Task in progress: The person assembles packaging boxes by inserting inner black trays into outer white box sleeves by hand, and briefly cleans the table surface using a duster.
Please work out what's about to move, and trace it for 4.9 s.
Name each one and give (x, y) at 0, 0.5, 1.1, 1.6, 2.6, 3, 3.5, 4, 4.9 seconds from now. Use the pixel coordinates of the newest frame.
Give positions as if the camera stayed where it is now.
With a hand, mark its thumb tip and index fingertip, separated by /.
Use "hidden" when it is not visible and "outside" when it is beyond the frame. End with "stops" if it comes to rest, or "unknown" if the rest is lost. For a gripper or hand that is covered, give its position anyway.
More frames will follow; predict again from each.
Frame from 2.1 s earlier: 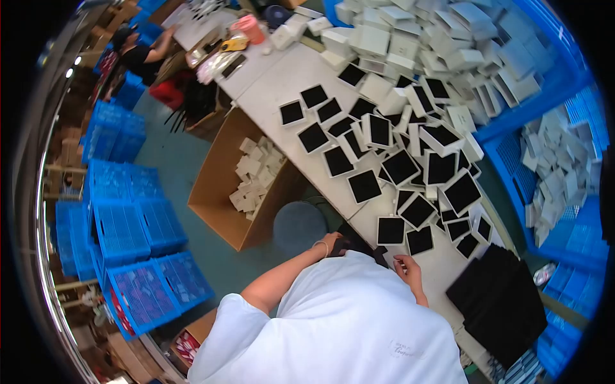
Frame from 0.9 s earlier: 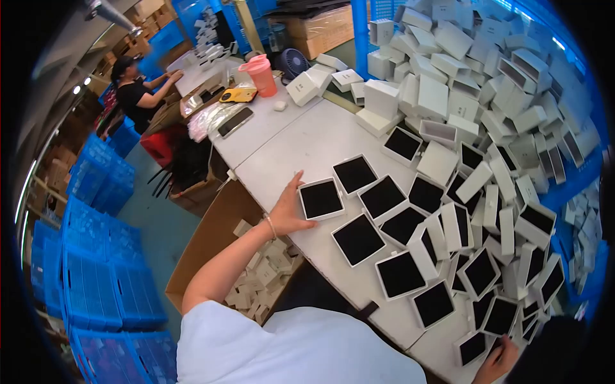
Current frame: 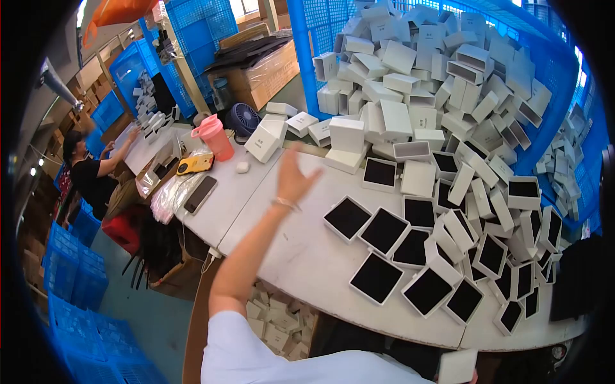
white tray with black insert: (457, 367) (484, 323) (369, 274) (407, 268) hidden hidden hidden hidden hidden
white tray with black insert: (376, 277) (376, 277) (376, 277) (376, 277) (376, 277) (376, 277) (376, 277) (362, 286) (364, 283)
white box sleeve with logo: (264, 140) (277, 139) (317, 280) (350, 287) (293, 316) hidden hidden hidden hidden
white box sleeve with logo: (347, 134) (347, 134) (347, 134) (347, 134) (347, 134) (339, 137) (336, 304) (293, 304) (321, 301)
left hand: (323, 174)/(303, 148) (284, 130)/(265, 128) (289, 252)/(327, 260) (333, 291)/(343, 283) (279, 319)/(279, 297) (240, 321)/(226, 311) (313, 289)/(341, 278) (279, 304)/(280, 293) (296, 303)/(297, 286)
right hand: (476, 371)/(462, 361) (486, 353)/(481, 313) (373, 313)/(398, 265) (403, 307)/(441, 266) (333, 272)/(329, 230) (345, 143)/(340, 123) (367, 285)/(363, 247) (366, 326)/(387, 285) (363, 312)/(379, 269)

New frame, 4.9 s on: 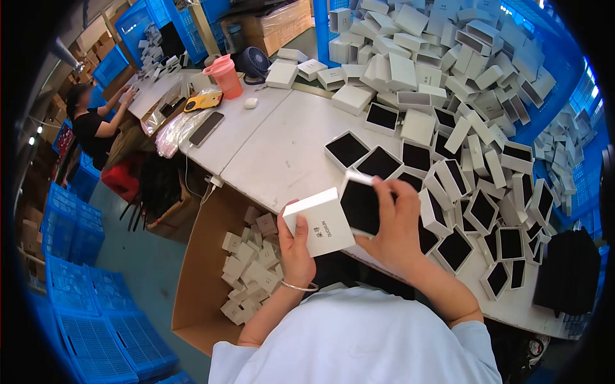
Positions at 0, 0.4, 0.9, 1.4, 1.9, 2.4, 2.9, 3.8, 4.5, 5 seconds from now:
white tray with black insert: (361, 204) (353, 267) (349, 218) (343, 225) hidden hidden hidden hidden hidden hidden
white tray with black insert: (379, 165) (379, 165) (379, 165) (379, 165) (379, 165) (379, 165) (379, 165) (379, 165) (379, 165) (379, 179)
white box sleeve with logo: (318, 223) (317, 237) (290, 219) (290, 226) (295, 237) hidden hidden hidden hidden hidden
white box sleeve with logo: (282, 75) (282, 75) (282, 75) (282, 75) (282, 75) (282, 75) (285, 76) (327, 145) stops
white box sleeve with logo: (292, 56) (292, 56) (292, 56) (292, 56) (292, 56) (292, 56) (286, 54) (376, 138) stops
white box sleeve with logo: hidden hidden hidden hidden (283, 63) (283, 63) (283, 63) (289, 62) (321, 92) (298, 219)
white box sleeve with logo: (311, 69) (311, 69) (311, 69) (311, 69) (311, 69) (311, 69) (311, 69) (303, 78) (349, 110) (349, 110)
left hand: (295, 215)/(297, 202) (300, 216)/(303, 199) (266, 203)/(280, 192) (266, 212)/(268, 194) (286, 227)/(280, 201) (272, 136)/(254, 114) (291, 85)/(272, 64) (294, 70)/(283, 53) (326, 95)/(309, 78) (268, 214)/(300, 212)
right hand: (359, 232)/(377, 181) (368, 278)/(346, 234) (342, 238)/(359, 178) (343, 249)/(346, 195) (305, 273)/(299, 202) (311, 85)/(317, 65) (293, 62)/(292, 48) (316, 75)/(301, 66) (387, 100)/(377, 94) (384, 207)/(380, 193)

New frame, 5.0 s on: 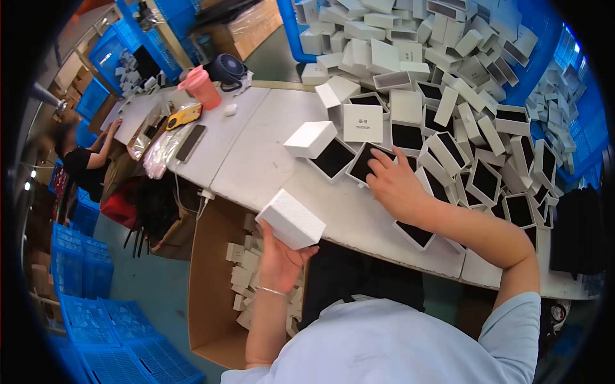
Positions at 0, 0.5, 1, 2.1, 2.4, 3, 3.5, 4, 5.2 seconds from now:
white tray with black insert: (370, 164) (404, 267) (415, 246) (415, 230) (386, 292) (379, 266) (385, 274) (356, 268) (323, 286)
white box sleeve with logo: (290, 220) (296, 264) (323, 257) (339, 238) (341, 237) (336, 243) (340, 261) (311, 262) (295, 282)
left hand: (258, 220)/(292, 212) (271, 260)/(301, 260) (298, 246)/(320, 239) (329, 256)/(335, 248) (340, 255)/(339, 243) (354, 278)/(361, 274) (367, 299)/(374, 291) (335, 285)/(336, 279) (286, 262)/(295, 251)
right hand: (380, 193)/(373, 178) (429, 286)/(414, 277) (446, 264)/(448, 263) (412, 264)/(438, 231) (401, 319)/(408, 249) (385, 298)/(404, 241) (385, 301)/(405, 238) (388, 279)/(385, 216) (337, 313)/(319, 258)

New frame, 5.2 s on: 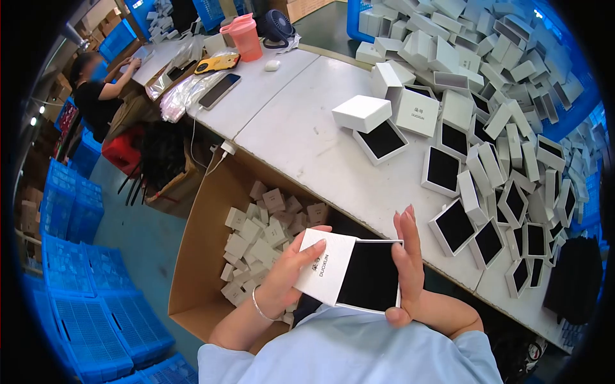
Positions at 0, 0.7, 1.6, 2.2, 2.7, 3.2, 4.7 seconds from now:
white tray with black insert: (453, 227) (453, 227) (453, 227) (437, 221) (431, 221) (407, 238) hidden
white box sleeve with logo: (362, 113) (362, 113) (356, 228) (348, 261) (341, 260) (343, 247) (328, 262)
white box sleeve with logo: (324, 266) (301, 260) hidden hidden hidden hidden hidden
left hand: (322, 241)/(329, 230) (283, 245)/(293, 237) (363, 247)/(352, 217) (341, 242)/(355, 237) (326, 249)/(337, 235) (321, 236)/(341, 224) (323, 261)/(310, 231)
right hand: (390, 309)/(388, 241) (314, 239)/(320, 175) (425, 262)/(431, 248) (424, 260)/(438, 243) (430, 202)/(428, 197) (439, 227)/(452, 194) (370, 304)/(379, 225)

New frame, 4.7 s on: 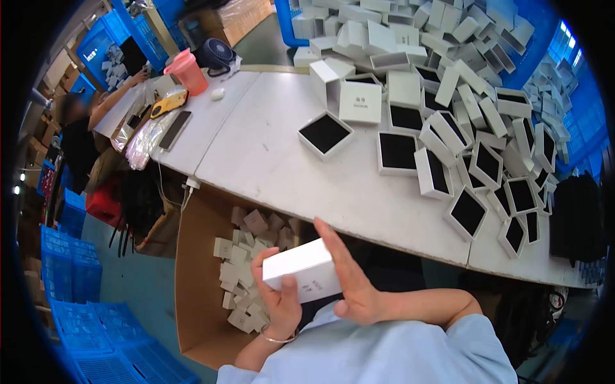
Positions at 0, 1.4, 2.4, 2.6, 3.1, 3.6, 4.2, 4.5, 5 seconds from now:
white tray with black insert: (325, 133) (415, 218) (388, 220) (381, 209) (398, 221) (374, 219) (369, 245) hidden hidden
white box sleeve with logo: (360, 103) (371, 104) (325, 255) (322, 257) (327, 253) (315, 252) (315, 250) (305, 264) hidden
left hand: (281, 272)/(268, 246) (356, 114)/(385, 80) (301, 241)/(297, 224) (292, 243)/(300, 228) (290, 249)/(293, 228) (282, 254)/(276, 233) (289, 251)/(282, 225) (269, 260)/(265, 238) (283, 260)/(278, 246)
right hand: (331, 307)/(325, 227) (404, 254)/(414, 244) (382, 201)/(382, 197) (392, 181)/(390, 178) (411, 189)/(417, 184) (391, 218)/(409, 191) (368, 292)/(378, 219) (357, 276)/(365, 212) (390, 182)/(391, 178)

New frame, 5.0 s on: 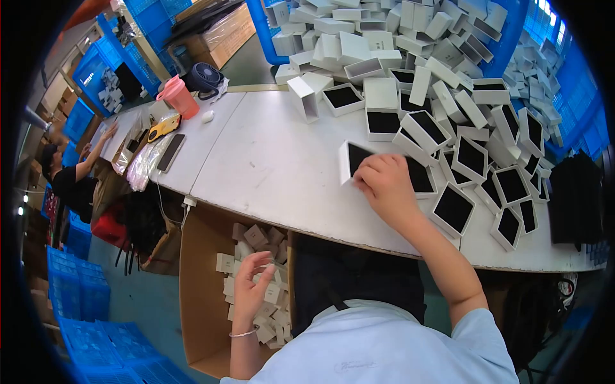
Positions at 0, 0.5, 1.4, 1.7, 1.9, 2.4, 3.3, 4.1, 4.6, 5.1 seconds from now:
white tray with black insert: (360, 161) (348, 262) (361, 248) (395, 241) (407, 252) (410, 246) (399, 261) hidden hidden hidden
white tray with black insert: (426, 130) (426, 130) (426, 130) (426, 130) (426, 130) (426, 130) (426, 130) (426, 130) (421, 132) (434, 262)
white box sleeve with logo: (303, 99) (303, 99) (303, 99) (303, 99) (302, 97) (352, 154) (347, 257) (362, 272) hidden hidden
left hand: (271, 267)/(266, 254) (302, 244)/(312, 234) (348, 239)/(346, 223) (322, 113)/(291, 78) (299, 105)/(289, 67) (355, 192)/(334, 132) (316, 246)/(315, 222) (352, 273)/(349, 244) (228, 247)/(211, 233) (347, 108)/(331, 84)
right hand: (364, 186)/(364, 183) (377, 273)/(372, 263) (377, 230)/(371, 215) (409, 222)/(403, 205) (414, 235)/(409, 215) (421, 229)/(421, 208) (417, 239)/(417, 225) (402, 294)/(402, 222) (417, 159)/(452, 117) (474, 256)/(429, 259)

